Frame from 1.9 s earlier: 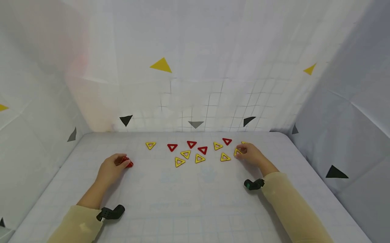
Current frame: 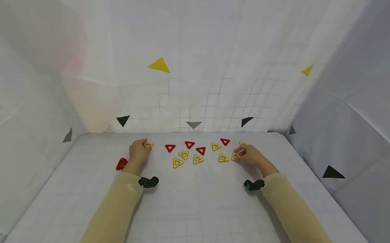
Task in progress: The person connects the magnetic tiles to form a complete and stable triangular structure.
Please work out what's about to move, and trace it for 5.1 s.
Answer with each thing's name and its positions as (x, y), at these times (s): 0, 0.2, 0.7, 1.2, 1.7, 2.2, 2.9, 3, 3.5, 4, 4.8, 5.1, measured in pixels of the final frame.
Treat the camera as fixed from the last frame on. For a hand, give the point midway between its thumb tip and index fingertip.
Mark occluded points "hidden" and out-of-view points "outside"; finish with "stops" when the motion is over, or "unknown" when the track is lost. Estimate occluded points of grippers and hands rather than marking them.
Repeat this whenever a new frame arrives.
yellow and red triangular magnetic tile: (149, 145) (149, 146) (151, 151) (154, 157) (155, 165) (162, 176) (177, 183) (179, 183) (186, 184) (191, 185) stops
yellow and red triangular magnetic tile: (235, 156) (235, 157) (235, 161) (234, 165) (231, 170) (223, 176) (213, 181) (212, 181) (207, 182) (201, 184) stops
left hand: (152, 144) (153, 145) (157, 150) (160, 160) (162, 167) (168, 178) (181, 185) (183, 186) (190, 186) (194, 186) stops
right hand: (238, 156) (237, 157) (237, 161) (236, 165) (232, 171) (225, 177) (215, 182) (214, 182) (209, 184) (203, 185) stops

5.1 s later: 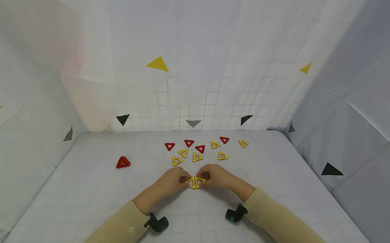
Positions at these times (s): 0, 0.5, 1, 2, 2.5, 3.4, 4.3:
yellow and red triangular magnetic tile: (177, 161) (177, 161) (177, 161) (176, 161) (176, 162) (173, 164) (174, 173)
left hand: (194, 184) (194, 183) (186, 172) (181, 161) (179, 163) (180, 166) (180, 174)

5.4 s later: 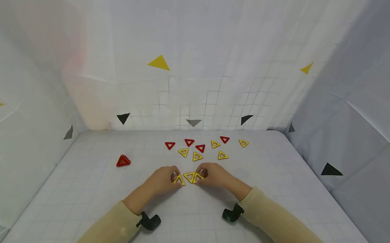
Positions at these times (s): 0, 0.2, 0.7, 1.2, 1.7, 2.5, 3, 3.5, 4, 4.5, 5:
yellow and red triangular magnetic tile: (179, 180) (180, 180) (183, 180) (183, 179) (183, 179) (184, 178) (186, 177) stops
left hand: (185, 181) (185, 181) (187, 181) (188, 182) (187, 182) (188, 179) (190, 178) (190, 178) stops

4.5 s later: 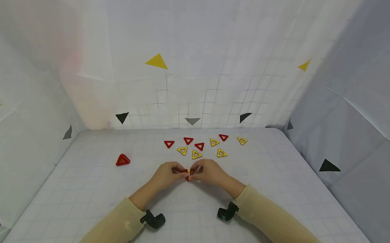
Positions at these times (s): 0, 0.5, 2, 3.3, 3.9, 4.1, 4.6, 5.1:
yellow and red triangular magnetic tile: (222, 153) (222, 153) (221, 153) (217, 160) (214, 168) (213, 168) (209, 173) (202, 176)
right hand: (193, 176) (193, 176) (224, 152) (219, 161) (215, 169) (215, 169) (211, 173) (204, 177)

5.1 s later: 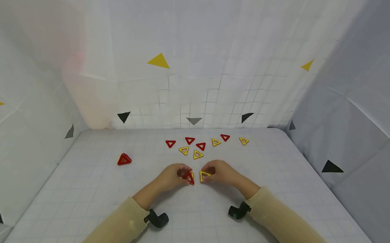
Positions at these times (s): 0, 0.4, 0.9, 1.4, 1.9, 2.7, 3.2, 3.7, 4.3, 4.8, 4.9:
yellow and red triangular magnetic tile: (204, 176) (200, 177) (197, 177) (197, 177) (197, 177) (193, 175) stops
right hand: (206, 177) (202, 178) stops

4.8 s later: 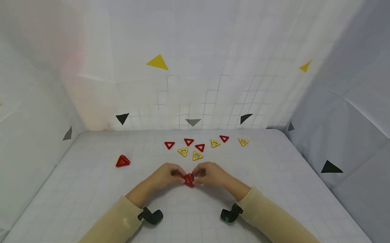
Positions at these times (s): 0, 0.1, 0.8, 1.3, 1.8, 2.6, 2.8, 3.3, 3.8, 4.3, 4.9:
yellow and red triangular magnetic tile: (190, 180) (190, 180) (186, 178) (171, 168) (168, 161) stops
yellow and red triangular magnetic tile: (189, 181) (190, 181) (186, 180) (171, 169) (168, 162) stops
yellow and red triangular magnetic tile: (188, 179) (188, 179) (185, 177) (170, 166) (166, 160) stops
yellow and red triangular magnetic tile: (192, 179) (193, 179) (188, 178) (173, 168) (170, 160) stops
yellow triangular magnetic tile: (243, 142) (243, 142) (243, 142) (243, 142) (243, 142) (243, 142) (243, 142) (243, 143) (242, 147) (240, 153) (233, 160)
left hand: (190, 179) (190, 179) (190, 176) (176, 165) (172, 159) (173, 158) (173, 158) (173, 158) (168, 150) (170, 145) (173, 145)
right hand: (197, 180) (199, 179) (222, 166) (237, 153) (245, 146) (247, 142) (247, 142) (246, 144) (245, 148) (243, 154) (236, 163)

